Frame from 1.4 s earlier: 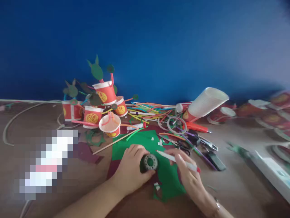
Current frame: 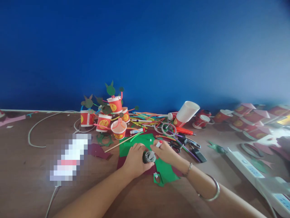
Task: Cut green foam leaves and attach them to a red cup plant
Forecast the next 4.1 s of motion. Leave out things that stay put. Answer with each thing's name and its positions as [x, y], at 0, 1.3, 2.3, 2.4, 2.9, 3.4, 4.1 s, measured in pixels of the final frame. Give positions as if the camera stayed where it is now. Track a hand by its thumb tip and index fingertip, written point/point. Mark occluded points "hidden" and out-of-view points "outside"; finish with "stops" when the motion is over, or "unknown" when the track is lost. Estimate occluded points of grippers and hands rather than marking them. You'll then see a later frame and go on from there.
small tape roll: [150, 157] [148, 157] [153, 158] [154, 158] [156, 158] [157, 160] [157, 162]
white marker with red tip: [157, 146] [159, 160] [161, 147] [162, 147] [166, 147] stops
left hand: [151, 164]/[149, 153] [151, 162]/[149, 154] [156, 165]/[154, 154] [157, 166]/[155, 154] [156, 165]/[158, 155] [154, 166]/[158, 154] [153, 167]/[157, 156]
right hand: [152, 147]/[156, 153] [153, 156]/[154, 161] [166, 143]/[164, 147] [166, 143]/[164, 147] [166, 143]/[166, 148] stops

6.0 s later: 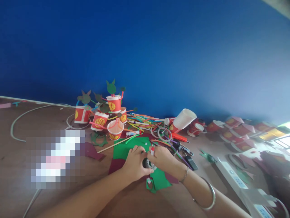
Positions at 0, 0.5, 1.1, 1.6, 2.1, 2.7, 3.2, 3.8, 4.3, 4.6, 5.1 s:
small tape roll: [149, 163] [148, 162] [151, 163] [152, 164] [137, 138] [137, 138] [139, 140] [137, 138] [136, 139] stops
white marker with red tip: [153, 154] [155, 168] [162, 165] [163, 152] [166, 154] [163, 157] [158, 149] [158, 151] [156, 161] stops
left hand: [151, 172]/[149, 158] [150, 170]/[151, 159] [153, 173]/[152, 158] [152, 173]/[152, 159] [139, 140]/[134, 134] [140, 139]/[136, 136] [142, 142]/[139, 136] [139, 140]/[137, 135] [137, 143]/[137, 136] [139, 147]/[139, 135] [142, 152]/[141, 136]
right hand: [151, 152]/[153, 159] [152, 162]/[153, 168] [157, 160]/[159, 167] [167, 149]/[162, 150] [167, 151]/[161, 149] [158, 155]/[154, 150] [154, 145]/[150, 141] [154, 145]/[151, 149] [147, 158]/[153, 163] stops

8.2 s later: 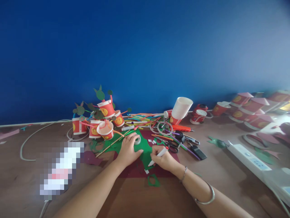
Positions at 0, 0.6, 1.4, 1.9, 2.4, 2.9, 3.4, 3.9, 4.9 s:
right hand: [151, 156]/[155, 159] [152, 154]/[158, 156] [152, 156]/[158, 158] [152, 156]/[157, 158] [151, 154]/[157, 156] [151, 151]/[157, 154] [151, 150]/[157, 154] [153, 152]/[159, 154] [155, 156]/[159, 156]

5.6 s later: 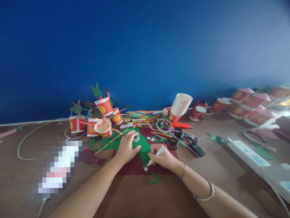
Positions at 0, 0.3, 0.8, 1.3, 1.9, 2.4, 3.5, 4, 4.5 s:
right hand: [148, 156]/[154, 158] [148, 156]/[154, 158] [148, 154]/[153, 156] [148, 153]/[153, 155] [150, 155]/[154, 157] [148, 152]/[154, 155] [148, 154]/[153, 156] [148, 153]/[153, 156] [150, 150]/[157, 153]

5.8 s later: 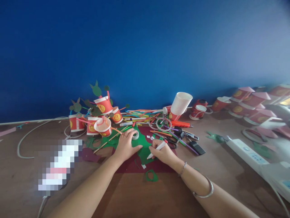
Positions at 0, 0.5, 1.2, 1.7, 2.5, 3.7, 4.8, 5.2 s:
small tape roll: [135, 135] [135, 135] [135, 135] [135, 135] [135, 135] [134, 134] [149, 146] [150, 146]
white marker with red tip: [157, 150] [157, 150] [157, 150] [157, 151] [157, 151] [157, 152] [155, 135] [137, 122]
left hand: [140, 146]/[138, 132] [140, 145]/[138, 133] [140, 145]/[138, 133] [139, 145]/[137, 133] [139, 145]/[137, 133] [138, 143]/[137, 131] [145, 150]/[148, 137] [130, 136]/[133, 132]
right hand: [149, 148]/[155, 151] [149, 148]/[156, 151] [151, 149]/[156, 151] [151, 151]/[156, 152] [150, 151]/[156, 152] [149, 150]/[156, 153] [148, 135]/[146, 131] [138, 129]/[134, 120]

